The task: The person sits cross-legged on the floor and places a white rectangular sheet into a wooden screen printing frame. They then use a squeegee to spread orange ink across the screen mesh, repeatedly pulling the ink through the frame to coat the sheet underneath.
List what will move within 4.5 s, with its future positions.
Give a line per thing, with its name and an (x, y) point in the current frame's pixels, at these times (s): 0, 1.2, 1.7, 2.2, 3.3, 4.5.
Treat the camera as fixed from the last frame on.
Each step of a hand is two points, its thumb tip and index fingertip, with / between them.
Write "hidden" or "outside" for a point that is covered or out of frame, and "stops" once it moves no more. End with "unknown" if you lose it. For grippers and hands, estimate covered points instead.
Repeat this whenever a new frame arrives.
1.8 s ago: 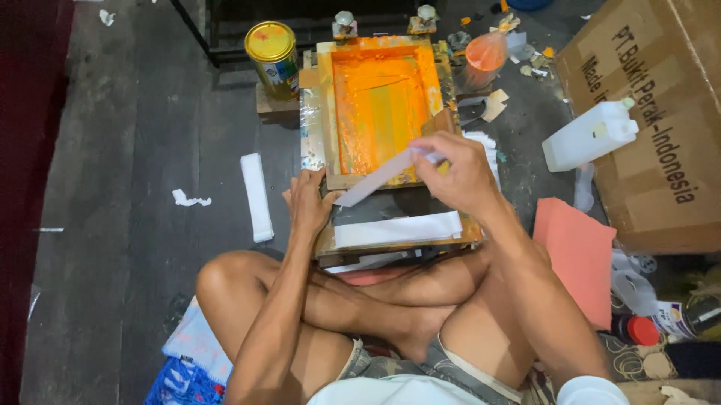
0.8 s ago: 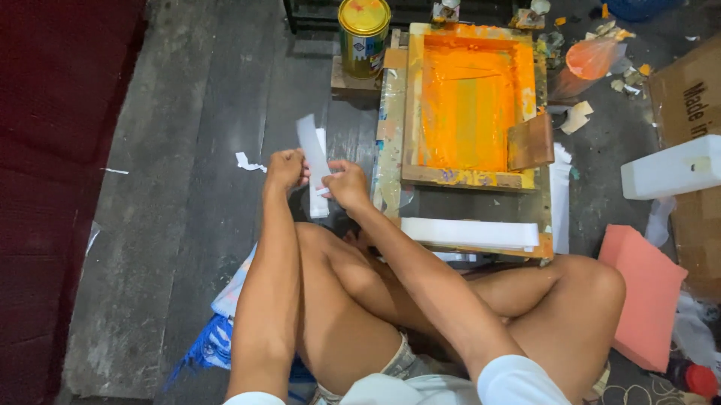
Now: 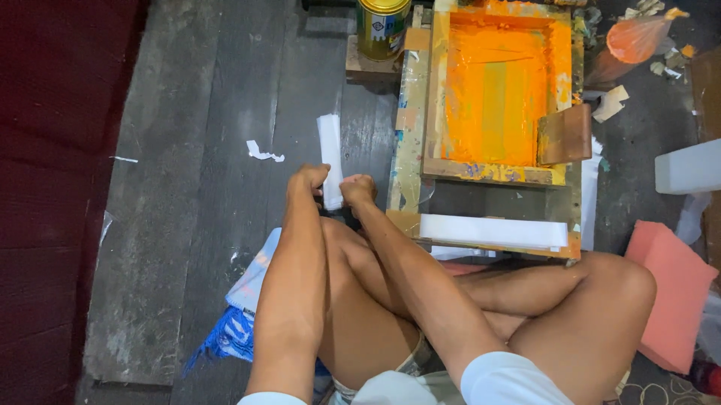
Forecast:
thin white sheet strip: hidden hidden hidden hidden (521, 224) (571, 219)
left hand: (332, 171)/(325, 175) (320, 164)/(312, 171) (435, 192)/(440, 187) (471, 231)/(469, 217) (487, 222)/(488, 211) (494, 214)/(502, 215)
right hand: (343, 187)/(340, 184) (342, 175)/(337, 172) (516, 205)/(509, 193) (537, 235)/(540, 219) (577, 228)/(574, 218) (531, 226)/(523, 205)

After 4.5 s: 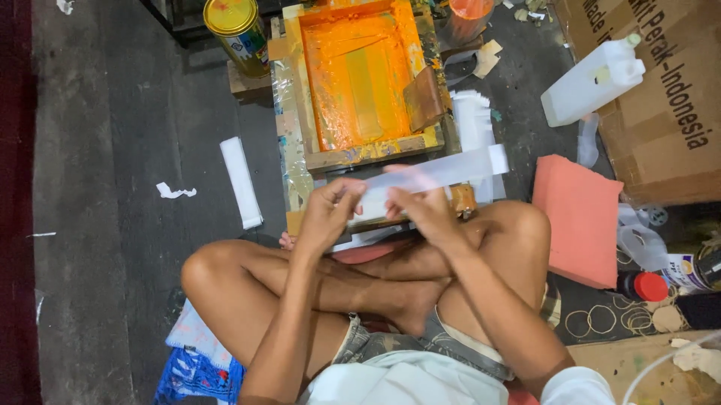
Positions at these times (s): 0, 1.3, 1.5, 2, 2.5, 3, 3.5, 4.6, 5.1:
thin white sheet strip: (426, 173) (379, 182) (379, 180) (393, 192) (389, 178) (416, 176) (392, 188) (384, 186) (383, 184)
left hand: (361, 188)/(369, 187) (324, 194)/(330, 183) (325, 201)/(329, 180) (396, 198)/(400, 191) (332, 185)/(338, 181) (345, 181)/(355, 177) (326, 191)/(334, 188) (322, 192)/(329, 187) (321, 193)/(326, 180)
right hand: (389, 190)/(386, 172) (442, 168)/(432, 169) (433, 175)/(441, 151) (411, 190)/(398, 183) (450, 168)/(452, 159) (414, 183)/(414, 165) (416, 177)/(408, 170) (438, 171)/(434, 163) (435, 179)/(434, 166)

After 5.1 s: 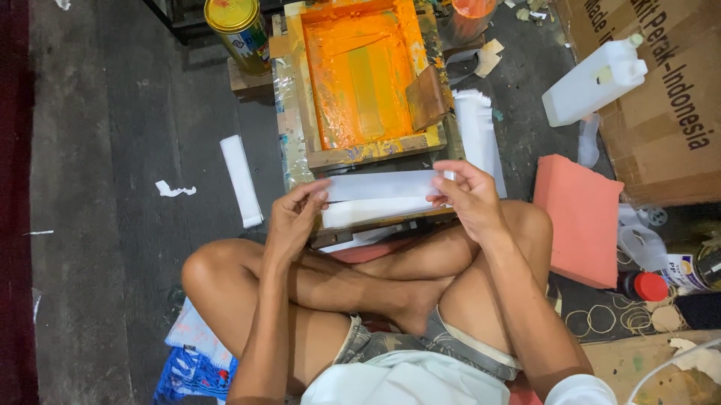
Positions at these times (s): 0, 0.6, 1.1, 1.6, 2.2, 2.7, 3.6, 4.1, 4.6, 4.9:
thin white sheet strip: (385, 185) (384, 189) (407, 185) (385, 188) (370, 193) (377, 186) (367, 181) (375, 187) (379, 180) (385, 171)
left hand: (323, 193)/(328, 180) (380, 214)/(367, 166) (374, 215)/(377, 183) (345, 198)/(345, 192) (337, 199)/(334, 173) (330, 195)/(327, 171) (346, 188)/(345, 167) (346, 185)/(352, 166) (319, 187)/(332, 189) (312, 190)/(330, 183)
right hand: (437, 179)/(436, 167) (419, 184)/(416, 175) (457, 174)/(461, 154) (436, 174)/(444, 151) (401, 197)/(409, 191) (418, 201)/(419, 161) (419, 213)/(411, 185) (391, 209)/(398, 156) (434, 178)/(427, 178) (438, 172)/(433, 168)

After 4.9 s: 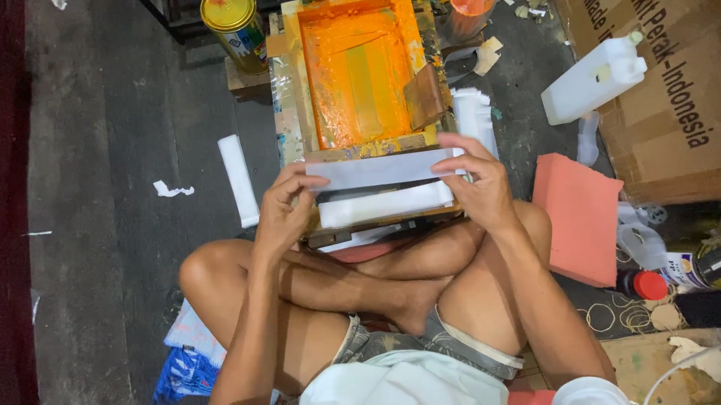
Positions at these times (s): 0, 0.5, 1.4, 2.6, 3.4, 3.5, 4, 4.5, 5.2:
wooden screen printing frame with orange ink: (359, 79) (359, 79) (359, 79) (354, 18) (357, 19) (357, 19) (356, 19) (358, 20) (360, 75)
thin white sheet strip: (383, 170) (400, 181) (406, 173) (369, 117) (364, 117) (364, 117) (365, 116) (366, 117) hidden
left hand: (310, 190)/(328, 182) (380, 195)/(395, 183) (321, 171)/(304, 154) (273, 75)/(255, 48) (276, 74)/(258, 47) (275, 75)/(258, 48) (275, 75)/(260, 50) (275, 78)/(259, 52) (315, 169)/(302, 144)
right hand: (437, 171)/(432, 166) (422, 173)/(413, 167) (469, 169)/(453, 159) (379, 174)/(370, 157) (375, 171)/(368, 155) (375, 172)/(367, 154) (376, 173)/(369, 156) (379, 172)/(369, 160) (393, 188)/(380, 181)

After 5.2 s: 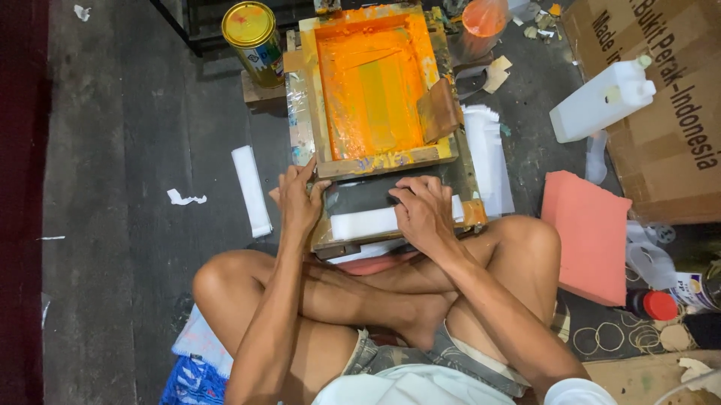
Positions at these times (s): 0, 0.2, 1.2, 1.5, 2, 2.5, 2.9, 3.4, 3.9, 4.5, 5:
stack of white sheet strips: (392, 219) (392, 219) (402, 220) (402, 222) (400, 210) (402, 206) (399, 208) (404, 211) (402, 217) stops
left hand: (327, 181)/(315, 157) (328, 184)/(317, 158) (371, 239)/(372, 215) (368, 245)/(372, 217) (359, 219)/(357, 215) (358, 220)/(357, 202) (364, 218)/(359, 201) (358, 229)/(361, 221) (362, 235)/(365, 214) (348, 239)/(332, 209) (348, 238)/(336, 212)
right hand: (404, 203)/(392, 196) (405, 203)/(392, 196) (438, 228)/(429, 202) (436, 232)/(427, 204) (438, 214)/(435, 199) (446, 208)/(445, 185) (442, 212)/(444, 193) (452, 213)/(447, 201) (448, 221)/(443, 194) (462, 208)/(458, 192) (469, 204)/(464, 195)

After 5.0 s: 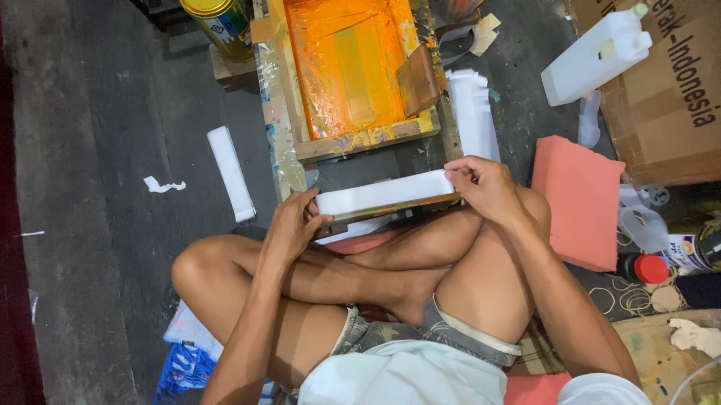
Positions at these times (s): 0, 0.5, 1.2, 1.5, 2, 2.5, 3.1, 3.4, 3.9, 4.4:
wooden squeegee: (418, 80) (418, 80) (418, 80) (418, 80) (418, 80) (418, 80) (418, 80) (417, 78) (382, 33) (341, 43)
left hand: (330, 218)/(317, 192) (329, 219)/(317, 192) (328, 218)/(319, 193) (340, 226)/(336, 186) (338, 222)/(341, 192) (339, 221)/(341, 194) (293, 125)/(286, 117) (294, 90)/(286, 88) (288, 79)/(283, 82) (288, 78)/(283, 82)
right hand: (453, 176)/(448, 167) (447, 175)/(443, 168) (437, 199)/(428, 171) (435, 203)/(423, 171) (436, 202)/(423, 174) (435, 203)/(425, 176) (437, 126)/(452, 100) (416, 88)/(431, 71) (387, 53)/(398, 54) (346, 48)/(338, 39)

